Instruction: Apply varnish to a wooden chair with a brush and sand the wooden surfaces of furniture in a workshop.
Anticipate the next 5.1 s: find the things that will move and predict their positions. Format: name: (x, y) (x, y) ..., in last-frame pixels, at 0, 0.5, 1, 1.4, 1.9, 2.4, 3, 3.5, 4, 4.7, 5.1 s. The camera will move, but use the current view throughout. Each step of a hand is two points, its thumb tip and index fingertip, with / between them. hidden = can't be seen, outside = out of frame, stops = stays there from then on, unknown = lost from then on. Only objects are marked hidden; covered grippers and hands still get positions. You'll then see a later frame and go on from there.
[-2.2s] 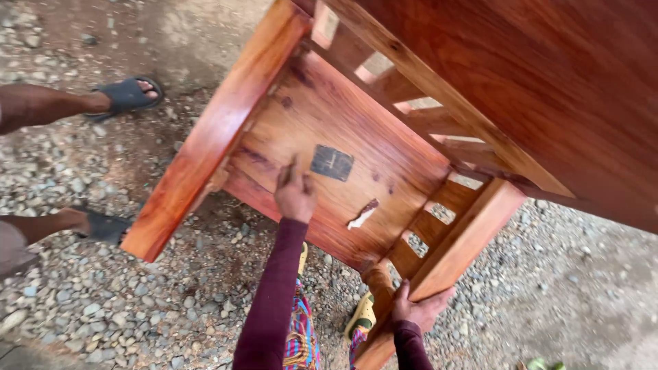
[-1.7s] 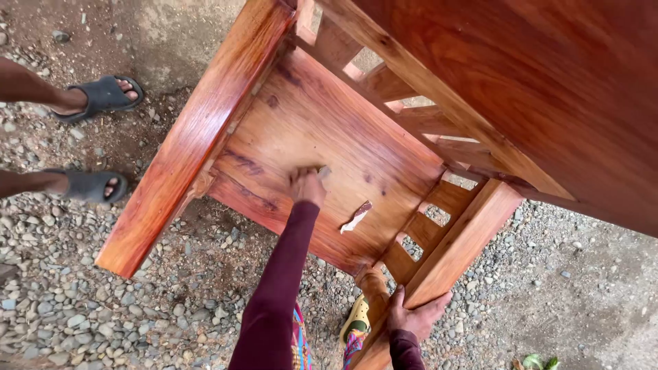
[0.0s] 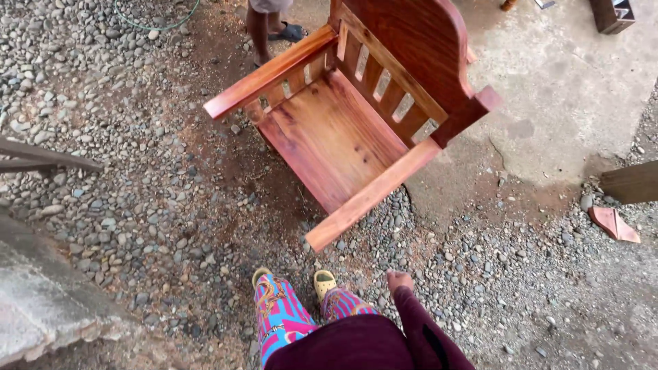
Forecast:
right hand: (387, 267)/(387, 275) (344, 269)/(348, 271) (311, 300)/(315, 302) (244, 298)/(257, 300) outside outside outside outside outside outside outside

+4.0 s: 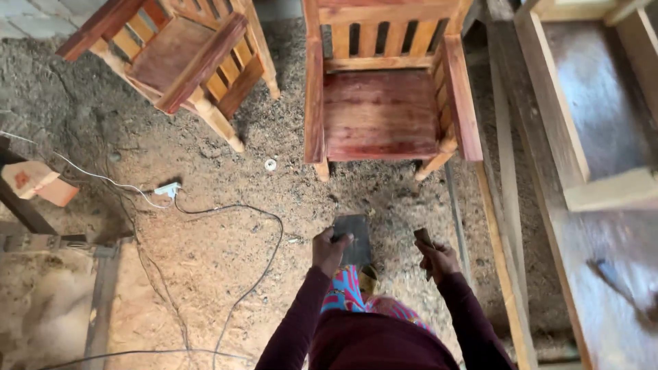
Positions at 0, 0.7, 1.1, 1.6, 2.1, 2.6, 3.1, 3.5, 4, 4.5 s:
dark square sandpaper sheet: (353, 238) (389, 157) (389, 125) (386, 122) (394, 125) (397, 126) (397, 126) (397, 126) hidden hidden
left hand: (352, 237)/(350, 237) (394, 126)/(396, 126) (396, 103)/(397, 101) (393, 107)/(395, 97) (408, 135)/(399, 139) (473, 201)/(473, 199) (479, 163)/(478, 163) (492, 90)/(491, 87) outside outside
right hand: (420, 245)/(419, 246) (401, 143)/(399, 144) (419, 117)/(407, 122) (428, 192)/(428, 196) (458, 226)/(442, 231) (474, 311)/(470, 310) (545, 313)/(537, 314) (559, 187)/(561, 191) (531, 79)/(556, 75) (533, 91)/(549, 85)

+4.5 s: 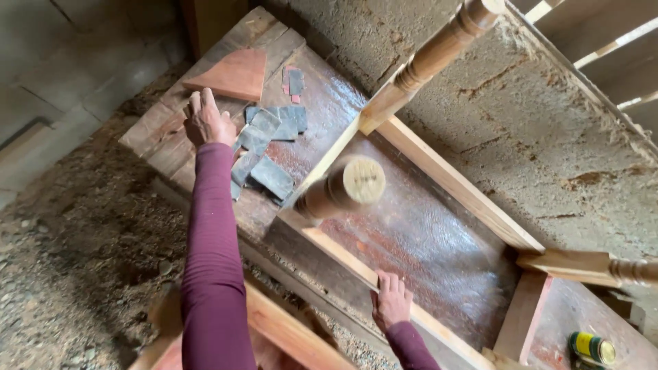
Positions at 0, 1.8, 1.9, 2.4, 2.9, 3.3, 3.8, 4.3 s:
reddish triangular wood offcut: (231, 76) outside outside outside outside outside outside outside
left hand: (225, 115)/(208, 92) outside outside outside outside outside outside outside
right hand: (371, 292)/(378, 271) outside outside outside outside outside outside outside

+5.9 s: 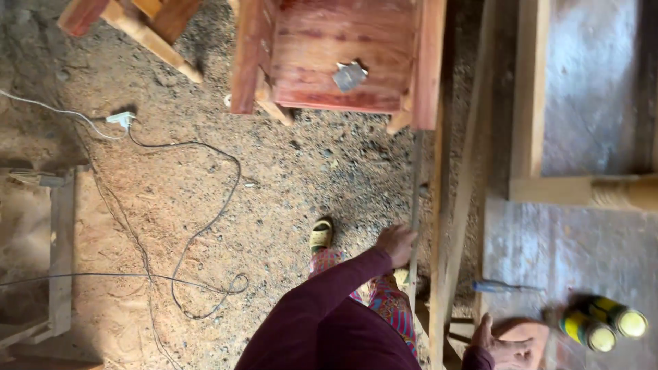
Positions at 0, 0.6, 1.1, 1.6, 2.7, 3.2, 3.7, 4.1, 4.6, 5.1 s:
dark square sandpaper sheet: (350, 76) (350, 76) (350, 76) (348, 76) (339, 48) (184, 87) (156, 60) (160, 23) outside outside
small pinkish-white rag: (342, 67) (342, 67) (342, 67) (343, 67) (329, 43) (195, 116) (109, 109) (93, 75) (77, 15) hidden
left hand: (408, 251)/(414, 236) (298, 179)/(297, 171) (300, 121)/(301, 114) (293, 101)/(295, 95) (268, 89)/(267, 80) (157, 87)/(171, 90) (69, 86)/(76, 82) (60, 55)/(61, 50) outside outside
right hand: (486, 314)/(534, 342) (391, 189)/(399, 180) (414, 129)/(417, 129) (349, 85)/(370, 69) (338, 52)/(343, 45) (182, 84)/(187, 79) (150, 55)/(154, 49) (153, 18)/(161, 15) outside outside

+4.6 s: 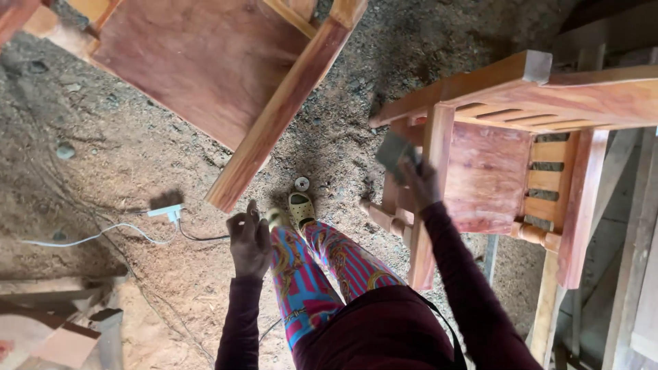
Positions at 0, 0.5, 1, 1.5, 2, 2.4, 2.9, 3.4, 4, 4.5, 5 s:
dark square sandpaper sheet: (396, 154) (507, 24) (506, 26) (508, 30) (321, 117) (263, 141) (251, 158) (287, 93) (297, 87) (336, 19) (326, 23)
small pinkish-white rag: (252, 212) hidden hidden hidden (217, 46) stops
left hand: (263, 221)/(255, 201) (251, 166)/(245, 158) (293, 76)/(292, 73) (286, 94)/(280, 77) (326, 134)/(327, 127) (279, 152)/(275, 131) (270, 165)/(270, 147) (351, 98)/(350, 79) (306, 106)/(307, 87) (339, 53)/(344, 33) (331, 62)/(333, 39)
right hand: (406, 160)/(406, 158) (522, 49)/(541, 21) (524, 48)/(530, 46) (525, 60)/(534, 61) (339, 137)/(345, 131) (506, 67)/(520, 58) (529, 67)/(536, 55) (551, 36)/(574, 10) (533, 54)/(540, 53) (519, 72)/(534, 66) (526, 82)/(540, 74)

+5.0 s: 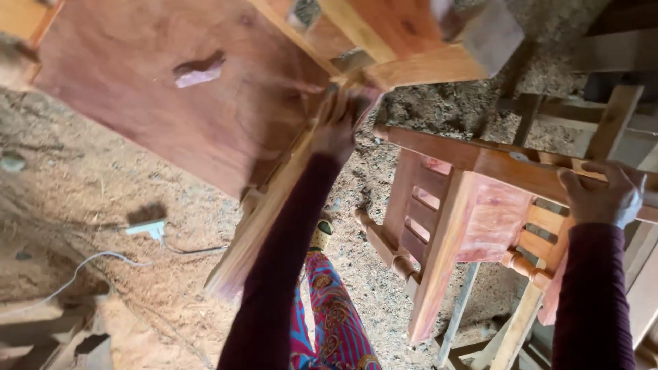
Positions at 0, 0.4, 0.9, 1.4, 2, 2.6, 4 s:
dark square sandpaper sheet: (344, 95) (277, 182) (222, 252) (225, 259) (208, 277) (203, 270) (212, 244)
small pinkish-white rag: (198, 74) (198, 74) (198, 74) (198, 74) (198, 74) (198, 74) (272, 113)
left hand: (345, 131)/(349, 104) (316, 168)/(322, 136) (238, 252)/(245, 233) (256, 236)/(257, 220) (232, 272)/(230, 255) (220, 265)/(215, 251) (215, 229)/(216, 223)
right hand: (567, 183)/(585, 180) (568, 176)/(584, 172) (561, 161)/(579, 162) (566, 159)/(582, 160) (546, 176)/(581, 156) (363, 191)/(366, 177) (268, 137)/(269, 120)

